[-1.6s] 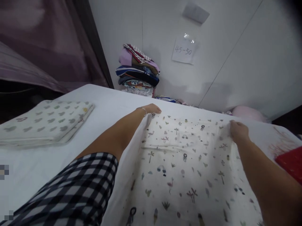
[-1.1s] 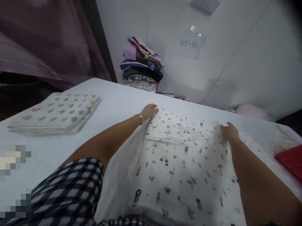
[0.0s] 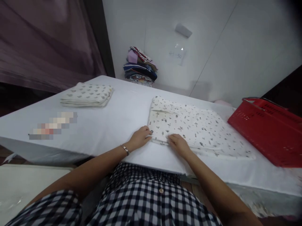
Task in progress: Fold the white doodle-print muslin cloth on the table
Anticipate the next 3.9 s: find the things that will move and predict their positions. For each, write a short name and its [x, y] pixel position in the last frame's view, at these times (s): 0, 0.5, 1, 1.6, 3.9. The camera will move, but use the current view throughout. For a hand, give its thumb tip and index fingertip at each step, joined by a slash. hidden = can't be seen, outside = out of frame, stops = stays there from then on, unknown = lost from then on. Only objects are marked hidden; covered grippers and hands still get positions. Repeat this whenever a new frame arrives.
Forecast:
left hand: [151, 138]/[152, 136] [150, 136]/[149, 138] [148, 142]/[146, 143] [155, 101]/[153, 104] [150, 108]/[151, 107]
right hand: [170, 141]/[167, 139] [167, 140]/[166, 139] [169, 149]/[165, 149] [144, 148]/[144, 148] [140, 146]/[139, 148]

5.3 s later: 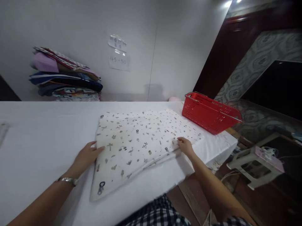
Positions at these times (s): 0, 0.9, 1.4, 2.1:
right hand: [177, 141]/[176, 140] [179, 139]/[181, 137] [182, 137]/[181, 133] [186, 133]/[186, 131]

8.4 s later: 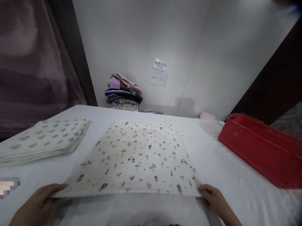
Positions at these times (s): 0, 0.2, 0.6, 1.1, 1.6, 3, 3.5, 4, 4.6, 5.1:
white doodle-print muslin cloth: [139, 156] [140, 156] [141, 156] [141, 154] [142, 152] [142, 157] [143, 158] [145, 158] [146, 157] [150, 157]
right hand: [200, 190]/[199, 192] [199, 194]/[194, 184] [190, 156]/[191, 150] [181, 129]/[179, 130] [180, 127]/[180, 125] [175, 126]/[175, 127] [180, 125]/[181, 123] stops

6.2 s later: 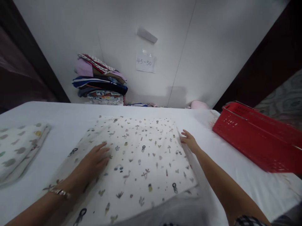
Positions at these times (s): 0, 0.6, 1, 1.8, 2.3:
white doodle-print muslin cloth: [132, 160] [125, 163] [125, 166] [126, 163] [126, 162]
left hand: [107, 157]/[110, 150] [162, 219]/[166, 202] [174, 195]/[173, 194] [149, 205]/[155, 203] [125, 220]/[128, 199]
right hand: [180, 137]/[182, 129] [192, 167]/[191, 157] [199, 174]/[196, 162] [199, 189]/[196, 174] [198, 189]/[200, 191]

